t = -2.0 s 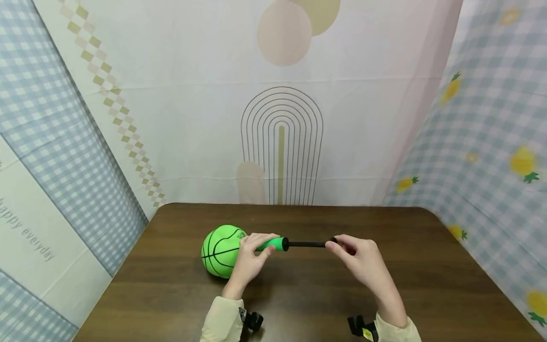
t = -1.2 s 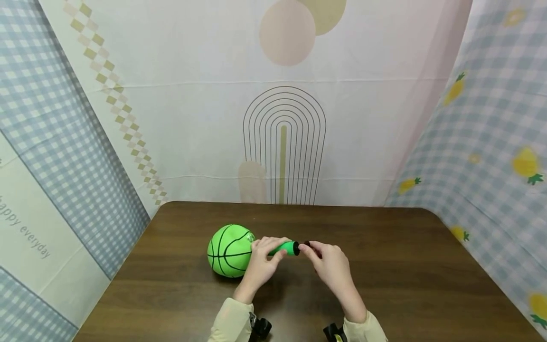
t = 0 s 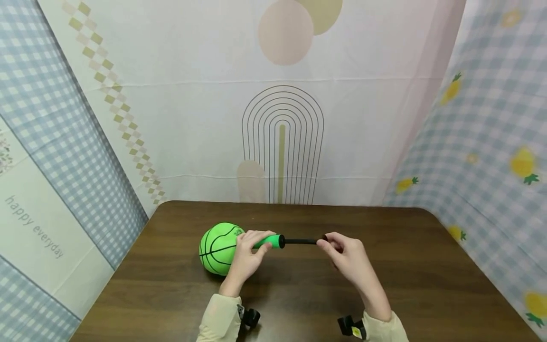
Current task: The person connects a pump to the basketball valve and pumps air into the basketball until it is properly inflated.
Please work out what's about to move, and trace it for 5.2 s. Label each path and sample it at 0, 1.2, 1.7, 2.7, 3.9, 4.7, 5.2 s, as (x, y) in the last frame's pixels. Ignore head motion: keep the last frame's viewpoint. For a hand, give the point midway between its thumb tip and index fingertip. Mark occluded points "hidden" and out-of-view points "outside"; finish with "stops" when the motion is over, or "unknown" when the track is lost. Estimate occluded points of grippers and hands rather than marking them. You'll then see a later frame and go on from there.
green and black hand pump: (275, 241) (283, 247) (274, 245) (277, 247) (269, 240) (285, 248) (281, 246)
left hand: (277, 239) (285, 245) (279, 247) (282, 248) (273, 242) (289, 250) (285, 247)
right hand: (321, 243) (309, 251) (326, 249) (298, 248) (320, 245) (299, 251) (307, 250)

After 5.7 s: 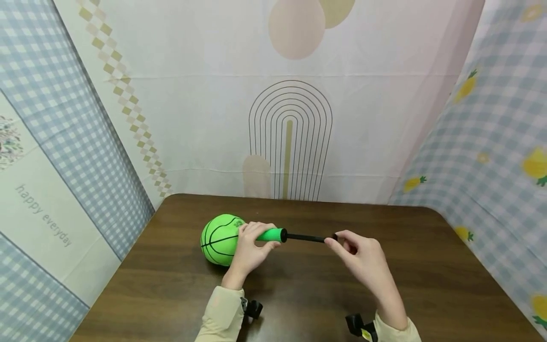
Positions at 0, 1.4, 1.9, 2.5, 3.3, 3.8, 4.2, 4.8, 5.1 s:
green and black hand pump: (277, 235) (288, 242) (280, 237) (288, 242) (289, 245) (278, 238) (281, 240) (292, 246) (293, 247)
left hand: (281, 236) (292, 244) (284, 239) (293, 243) (293, 247) (282, 240) (286, 241) (298, 247) (298, 249)
right hand: (330, 242) (313, 247) (335, 243) (315, 246) (307, 252) (331, 246) (321, 248) (308, 250) (310, 252)

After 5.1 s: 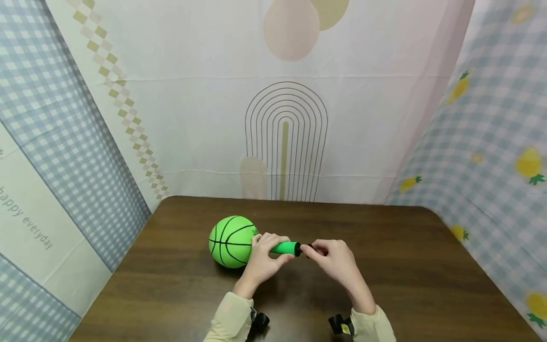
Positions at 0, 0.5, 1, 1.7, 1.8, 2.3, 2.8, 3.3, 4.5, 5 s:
green basketball: (233, 242) (222, 241) (222, 241) (230, 241) (230, 241) (225, 241) stops
green and black hand pump: (291, 248) (275, 237) (275, 238) (289, 246) (288, 246) (280, 242) (270, 238) (277, 240) (279, 240) (272, 237)
left hand: (295, 249) (280, 240) (279, 239) (293, 246) (292, 248) (283, 243) (274, 239) (282, 242) (282, 242) (276, 239)
right hand: (307, 252) (329, 246) (320, 243) (304, 250) (303, 250) (319, 248) (323, 247) (313, 246) (320, 245) (326, 242)

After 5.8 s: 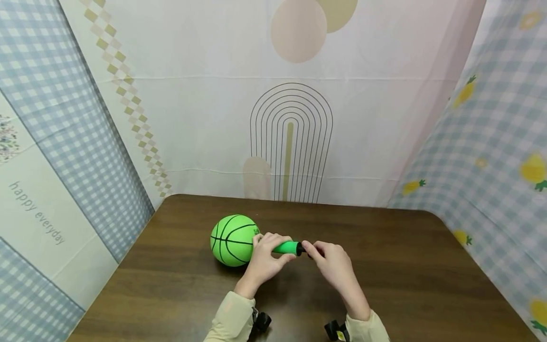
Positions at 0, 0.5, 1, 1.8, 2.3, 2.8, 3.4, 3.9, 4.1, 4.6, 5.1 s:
green basketball: (235, 240) (234, 240) (230, 240) (230, 240) (234, 240) (233, 240) (230, 240) (224, 239) (223, 239) (231, 240) (231, 240)
green and black hand pump: (292, 248) (290, 247) (281, 241) (283, 242) (290, 246) (291, 248) (287, 246) (275, 239) (274, 239) (288, 245) (288, 248)
left hand: (296, 248) (294, 249) (285, 243) (287, 243) (295, 248) (294, 250) (290, 249) (278, 241) (279, 241) (292, 247) (293, 250)
right hand: (309, 250) (306, 252) (326, 247) (324, 245) (306, 250) (306, 255) (311, 254) (329, 250) (326, 251) (308, 251) (305, 253)

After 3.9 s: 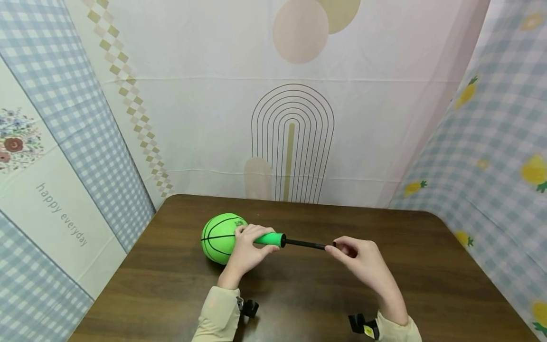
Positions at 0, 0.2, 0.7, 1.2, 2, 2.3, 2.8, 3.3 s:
green and black hand pump: (277, 239) (276, 239) (290, 246) (290, 248) (272, 238) (270, 239) (278, 241) (289, 246)
left hand: (280, 241) (280, 241) (293, 247) (294, 250) (275, 239) (273, 239) (281, 241) (292, 247)
right hand: (330, 250) (328, 251) (310, 251) (306, 253) (325, 249) (322, 250) (312, 247) (302, 249)

